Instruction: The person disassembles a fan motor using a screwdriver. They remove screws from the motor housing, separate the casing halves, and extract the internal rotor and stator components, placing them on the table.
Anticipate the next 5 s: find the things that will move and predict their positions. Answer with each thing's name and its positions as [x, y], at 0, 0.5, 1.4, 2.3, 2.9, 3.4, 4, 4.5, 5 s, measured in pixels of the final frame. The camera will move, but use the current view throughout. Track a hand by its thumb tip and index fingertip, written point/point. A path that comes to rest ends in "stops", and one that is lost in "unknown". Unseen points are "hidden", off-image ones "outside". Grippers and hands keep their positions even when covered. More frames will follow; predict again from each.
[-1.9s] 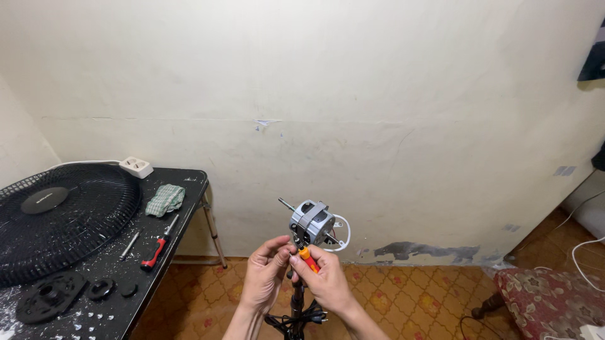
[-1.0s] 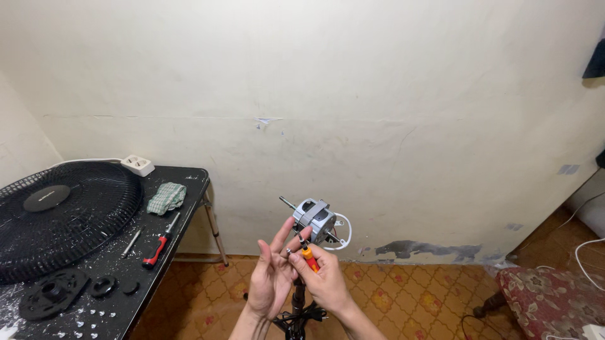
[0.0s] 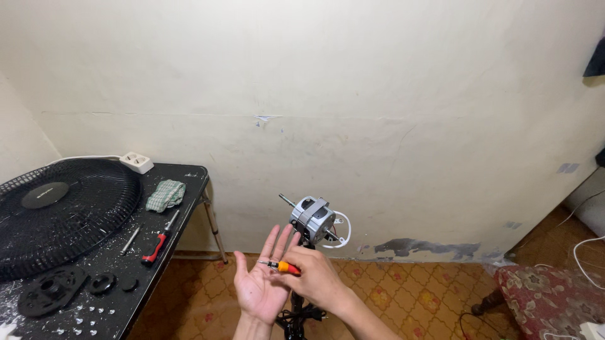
orange and red screwdriver: [286, 268] [298, 267] [201, 302] [149, 322] [145, 325] [167, 322] [177, 323] [179, 319] [215, 277]
long silver screw: [262, 263] [240, 275] [175, 302] [144, 319] [126, 329] hidden hidden outside hidden
left hand: [233, 250]/[278, 226] [200, 253]/[248, 222] [128, 286]/[176, 250] [139, 326]/[139, 318] [122, 333]/[126, 320] outside/[50, 339] outside/[54, 339] outside [110, 314]/[100, 318]
right hand: [271, 279]/[284, 269] [289, 269]/[282, 275] [187, 308]/[189, 295] [141, 328]/[138, 316] [134, 333]/[132, 318] [159, 328]/[156, 319] [170, 329]/[166, 324] [173, 326]/[170, 317] [214, 282]/[210, 270]

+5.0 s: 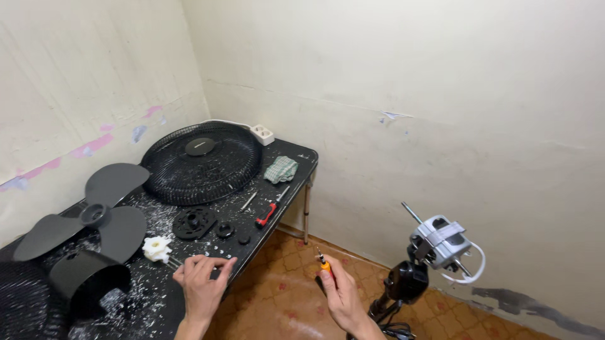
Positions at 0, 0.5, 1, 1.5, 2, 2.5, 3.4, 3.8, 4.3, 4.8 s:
orange and red screwdriver: [325, 267] [450, 290] [493, 319] [456, 322] [425, 314] [419, 261] [382, 213] [380, 209] [368, 247] [373, 239]
silver fan motor: [441, 241] [441, 241] [444, 242] [417, 232] [426, 243] [435, 246] [418, 226] [415, 222] [416, 217] [417, 212]
left hand: [233, 264]/[226, 264] [410, 281]/[380, 227] [426, 257]/[409, 222] [377, 221]/[398, 222] [425, 337]/[428, 305] [449, 292]/[422, 258] [395, 236]/[390, 212] [388, 226]/[383, 213] [364, 250]/[364, 244] [370, 244]/[370, 236]
right hand: [324, 272]/[321, 258] [446, 299]/[446, 276] [490, 324]/[485, 315] [457, 323]/[455, 318] [424, 316]/[427, 310] [443, 280]/[456, 259] [435, 261]/[452, 254] [435, 251]/[430, 204] [419, 248]/[428, 200] [418, 246]/[430, 194]

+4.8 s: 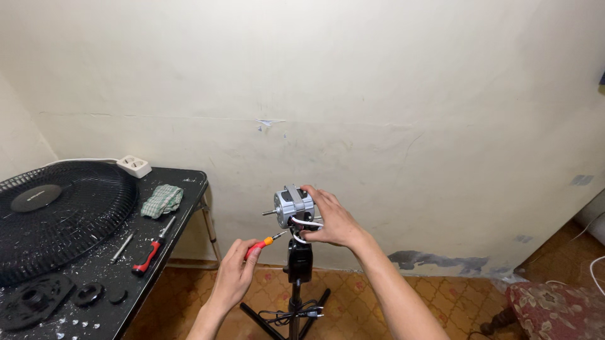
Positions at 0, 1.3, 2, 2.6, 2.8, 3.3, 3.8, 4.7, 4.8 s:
left hand: [257, 250]/[258, 242] [262, 246]/[260, 237] [263, 246]/[261, 239] [265, 248]/[259, 240] [268, 250]/[263, 239] [271, 257]/[259, 254] [268, 257]/[257, 250] [263, 245]/[261, 243] [268, 254]/[259, 241]

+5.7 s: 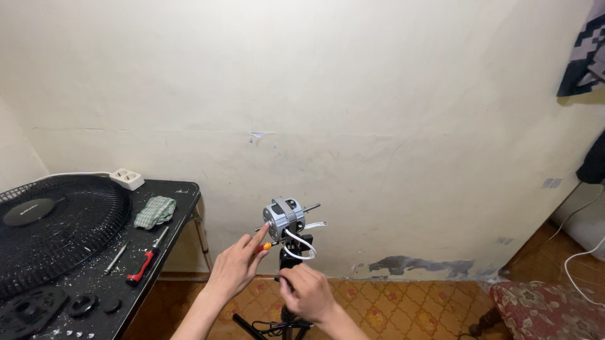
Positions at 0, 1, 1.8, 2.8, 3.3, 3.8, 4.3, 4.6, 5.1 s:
orange and red screwdriver: [265, 246] [260, 231] [257, 226] [246, 249] [251, 246] [258, 235] [260, 236] [260, 237] [259, 210]
silver fan motor: [284, 216] [282, 206] [279, 203] [272, 213] [274, 212] [281, 207] [282, 208] stops
left hand: [266, 252]/[267, 221] [263, 236]/[264, 208] [258, 231]/[260, 207] [246, 255]/[247, 245] [251, 252]/[251, 240] [258, 239]/[259, 230] [258, 241]/[260, 231] [260, 242]/[260, 233] [280, 229]/[265, 210]
right hand: [283, 278]/[284, 267] [290, 235]/[288, 225] [286, 231]/[284, 223] [282, 246]/[285, 233] [288, 240]/[283, 234] [296, 236]/[291, 228] [294, 237]/[290, 230] [292, 238]/[290, 231] [291, 245]/[288, 237]

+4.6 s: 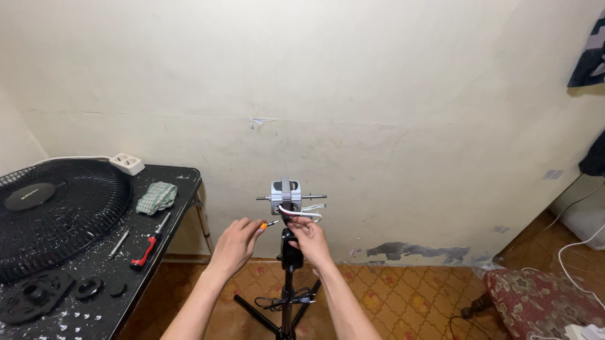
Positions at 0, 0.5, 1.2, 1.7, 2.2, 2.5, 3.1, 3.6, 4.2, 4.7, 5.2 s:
orange and red screwdriver: [263, 226] [261, 198] [244, 218] [248, 258] [256, 255] stops
silver fan motor: [285, 196] [284, 201] [274, 219] stops
left hand: [263, 231]/[263, 222] [282, 218]/[267, 198] [264, 229]/[249, 207] [247, 265]/[246, 255] [255, 262]/[253, 252] [254, 262]/[252, 252] [255, 262]/[254, 252] [258, 265]/[248, 246] [258, 262]/[247, 258] [256, 262]/[246, 258] [257, 257]/[251, 254]
right hand: [294, 227]/[292, 220] [293, 233]/[290, 225] [286, 250]/[289, 243] stops

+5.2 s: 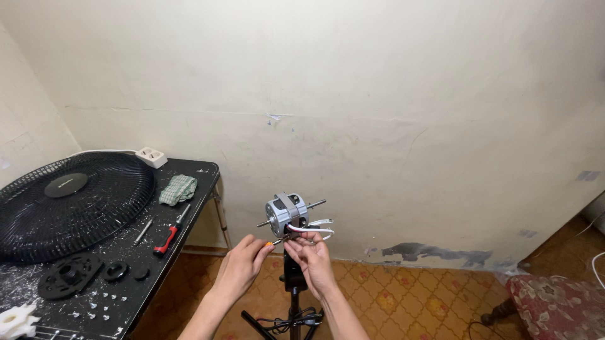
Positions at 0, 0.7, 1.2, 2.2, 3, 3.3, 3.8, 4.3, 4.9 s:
orange and red screwdriver: [268, 245] [268, 249] [276, 244] [248, 258] [157, 227] [154, 230] [149, 234] stops
silver fan motor: [286, 214] [287, 213] [286, 213] [288, 213] [293, 225] [298, 230] [296, 227] [288, 218] [287, 212]
left hand: [271, 248]/[266, 245] [276, 250]/[271, 244] [275, 247]/[274, 242] [254, 258]/[253, 249] [158, 232]/[149, 220] [155, 233]/[144, 222] [147, 219]/[138, 214] [222, 227]/[220, 224] [279, 240]/[282, 238]
right hand: [298, 247]/[302, 236] [298, 243]/[301, 234] [294, 240]/[300, 234] [290, 237]/[299, 234] [296, 252]/[303, 246] [302, 259]/[310, 253] [299, 256]/[306, 248] [299, 244]/[300, 238] [298, 237]/[294, 237]

